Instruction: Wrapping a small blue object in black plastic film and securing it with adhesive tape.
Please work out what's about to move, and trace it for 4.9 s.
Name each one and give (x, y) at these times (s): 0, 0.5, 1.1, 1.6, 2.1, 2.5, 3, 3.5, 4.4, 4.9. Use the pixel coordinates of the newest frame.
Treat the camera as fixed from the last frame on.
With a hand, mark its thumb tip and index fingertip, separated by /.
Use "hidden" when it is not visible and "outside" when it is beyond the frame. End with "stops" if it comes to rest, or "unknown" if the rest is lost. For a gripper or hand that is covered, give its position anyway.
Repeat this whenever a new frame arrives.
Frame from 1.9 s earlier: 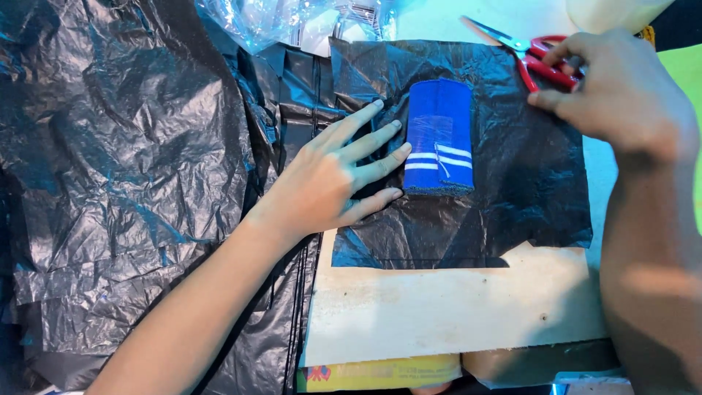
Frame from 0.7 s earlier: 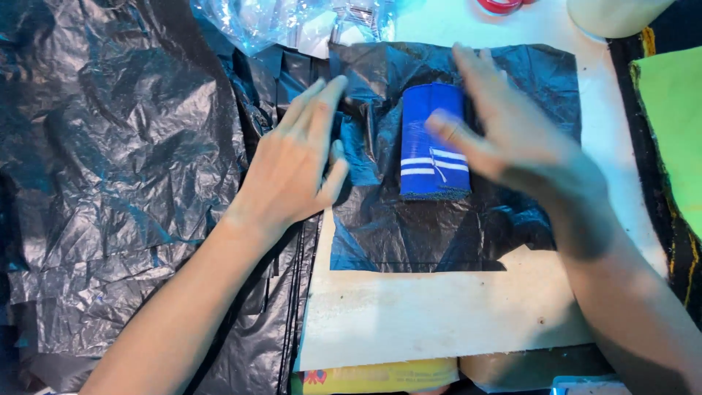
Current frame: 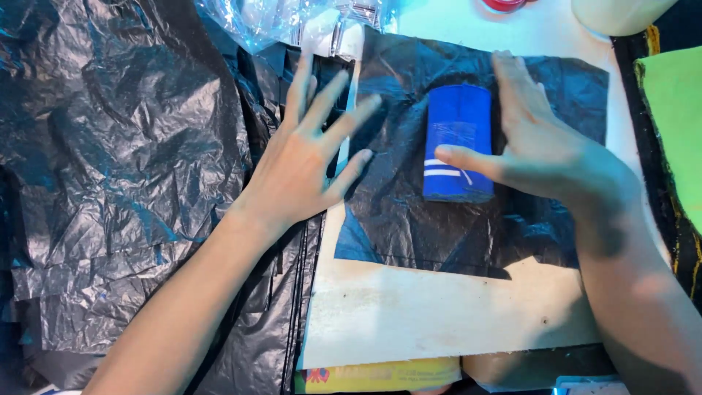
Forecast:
blue fabric roll with white stripes: (458, 143) (462, 142) (459, 137) (434, 149) (429, 154) (437, 154) (415, 160) hidden hidden hidden
cut piece of black plastic film: (474, 158) (476, 156) (461, 150) (446, 164) (445, 165) (445, 167) (430, 171) (446, 174) (452, 173) (453, 176)
left hand: (370, 149)/(380, 102) (365, 167)/(386, 131) (347, 157)/(371, 129) (324, 144)/(361, 141) (348, 147)/(366, 143) (343, 144)/(360, 145) (339, 147)/(356, 151) (401, 199)/(422, 136) (417, 225)/(451, 180) (416, 198)/(429, 161)
right hand: (437, 153)/(498, 54) (444, 160)/(450, 66) (450, 149)/(451, 77) (424, 165)/(417, 84) (433, 163)/(420, 93) (441, 161)/(422, 99) (432, 142)/(429, 97) (446, 121)/(434, 87) (472, 57)/(484, 83) (436, 135)/(452, 146)

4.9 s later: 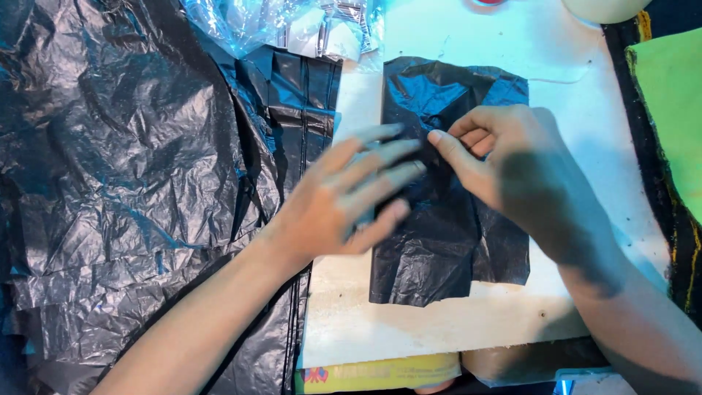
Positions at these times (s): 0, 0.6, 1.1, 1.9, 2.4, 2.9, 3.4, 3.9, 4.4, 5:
cut piece of black plastic film: (448, 182) (422, 142) (355, 124) (366, 135) (375, 157) (387, 194) (390, 212) (378, 172) (375, 170) (414, 158)
left hand: (408, 207)/(422, 168) (384, 164)/(346, 82) (320, 119)/(319, 94) (341, 126)/(332, 118) (358, 148)/(347, 138) (368, 173)/(378, 141) (375, 196)/(350, 187) (363, 160)/(366, 144) (366, 165)/(364, 149) (345, 141)/(325, 91)
right hand: (431, 139)/(448, 151) (404, 142)/(435, 106) (402, 156)/(412, 115) (464, 97)/(457, 110) (394, 145)/(391, 134) (400, 145)/(401, 116) (427, 111)/(417, 101) (407, 165)/(409, 149) (366, 198)/(390, 148) (427, 201)/(414, 159)

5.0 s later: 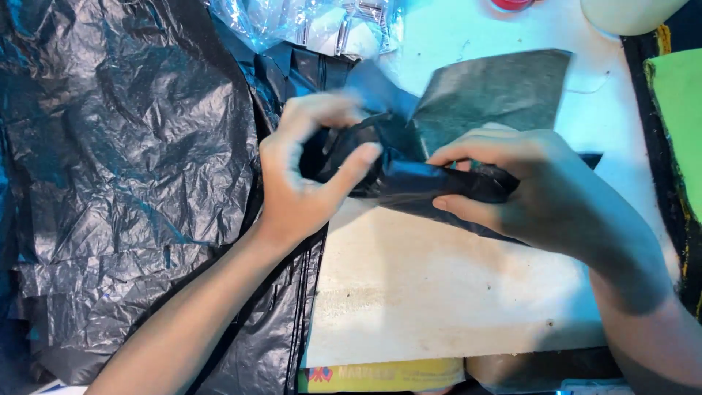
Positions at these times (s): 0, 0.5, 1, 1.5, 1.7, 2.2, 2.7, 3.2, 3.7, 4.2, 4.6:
cut piece of black plastic film: (433, 165) (432, 160) (433, 141) (430, 153) (430, 163) (437, 180) (433, 189) (436, 186) (438, 186) (441, 192) (442, 196)
left hand: (367, 144)/(349, 93) (325, 135)/(332, 110) (424, 182)/(415, 146) (409, 176)/(405, 148) (411, 192)/(413, 160) (426, 226)/(425, 158) (416, 221)/(390, 178) (431, 234)/(428, 159) (437, 226)/(440, 157) (433, 237)/(439, 153) (432, 237)/(439, 161)
right hand: (442, 208)/(431, 165) (442, 199)/(433, 158) (447, 167)/(435, 138) (439, 183)/(435, 147) (440, 192)/(425, 161) (434, 207)/(418, 163) (446, 242)/(438, 200) (444, 214)/(447, 200) (446, 208)/(450, 196) (457, 249)/(507, 227) (468, 144)/(498, 153)

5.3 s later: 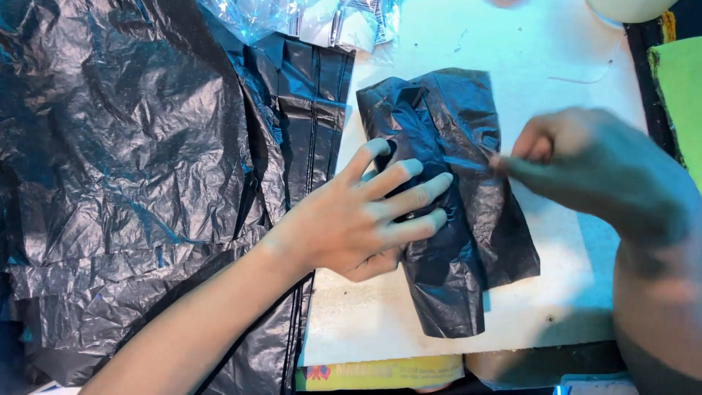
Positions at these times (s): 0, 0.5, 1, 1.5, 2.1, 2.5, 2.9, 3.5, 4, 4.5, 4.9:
cut piece of black plastic film: (448, 200) (443, 200) (445, 197) (446, 199) (445, 198) (449, 196) (426, 203) (424, 204) (416, 205) stops
left hand: (410, 257)/(435, 218) (411, 253)/(431, 225) (418, 256)/(436, 218) (421, 267)/(441, 213) (426, 256)/(442, 203) (426, 248)/(451, 185) (435, 252)/(451, 175) (415, 192)/(411, 186) (405, 209)/(388, 193) (408, 204)/(387, 184) (400, 202)/(388, 175)
right hand: (495, 152)/(518, 169) (432, 77)/(434, 74) (451, 34)/(468, 28) (474, 138)/(495, 93) (447, 164)/(479, 94) (478, 191)/(503, 193) (434, 239)/(441, 201) (495, 293)/(508, 269) (441, 311)/(482, 309) (405, 203)/(432, 155) (399, 209)/(442, 170)

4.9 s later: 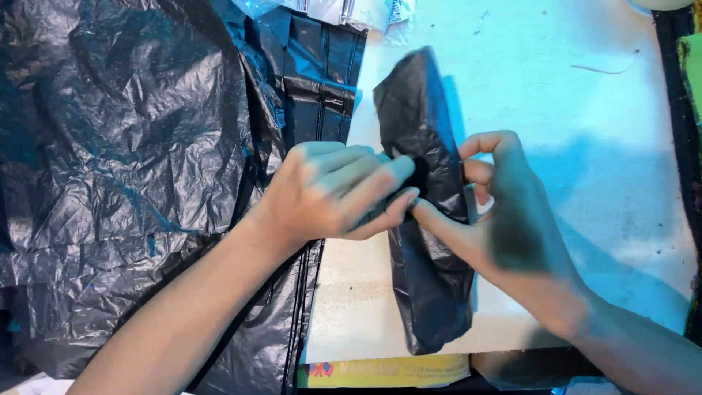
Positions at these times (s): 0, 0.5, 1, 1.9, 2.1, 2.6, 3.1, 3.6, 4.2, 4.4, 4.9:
cut piece of black plastic film: (428, 200) (417, 145) (393, 133) (352, 80) (355, 79) (361, 79) (376, 94) (373, 92) (405, 196) (403, 192) (403, 206)
left hand: (415, 195)/(403, 166) (399, 135)/(396, 129) (368, 100)/(365, 92) (284, 65)/(297, 76) (289, 70)/(296, 51) (297, 73)/(302, 44) (305, 74)/(317, 88) (314, 74)/(321, 62) (401, 163)/(416, 133) (401, 161)/(417, 124) (405, 155)/(368, 161)
right hand: (411, 202)/(458, 162) (406, 170)/(450, 115) (413, 187)/(448, 109) (476, 169)/(505, 148) (479, 164)/(491, 161) (477, 144)/(494, 166) (466, 161)/(534, 95) (488, 142)/(500, 121) (478, 98)/(447, 122) (430, 105)/(436, 126) (413, 124)/(415, 96)

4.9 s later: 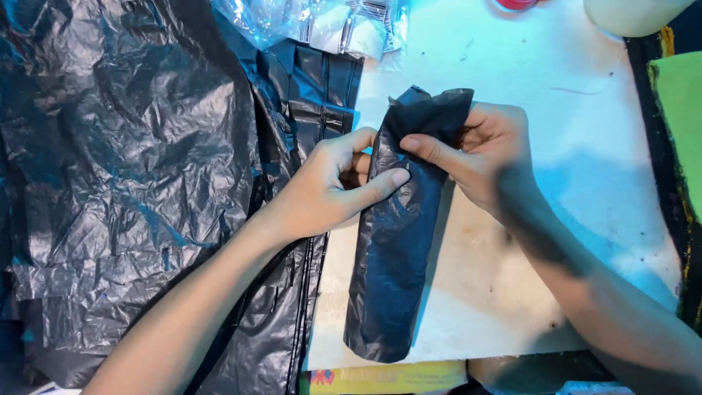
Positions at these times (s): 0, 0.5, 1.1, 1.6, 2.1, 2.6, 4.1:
cut piece of black plastic film: (401, 219) (409, 203) (414, 142) (421, 136) (421, 138) (401, 177) (474, 113)
left hand: (402, 173)/(368, 179) (396, 163)/(395, 138) (373, 140)/(365, 108) (382, 148)/(382, 139) (383, 151)/(359, 135) (373, 142)/(380, 141) (414, 213)/(396, 176)
right hand: (409, 143)/(410, 118) (416, 140)/(428, 84) (430, 139)/(438, 90) (426, 143)/(453, 94) (451, 136)/(467, 83) (408, 150)/(422, 128) (461, 119)/(476, 97)

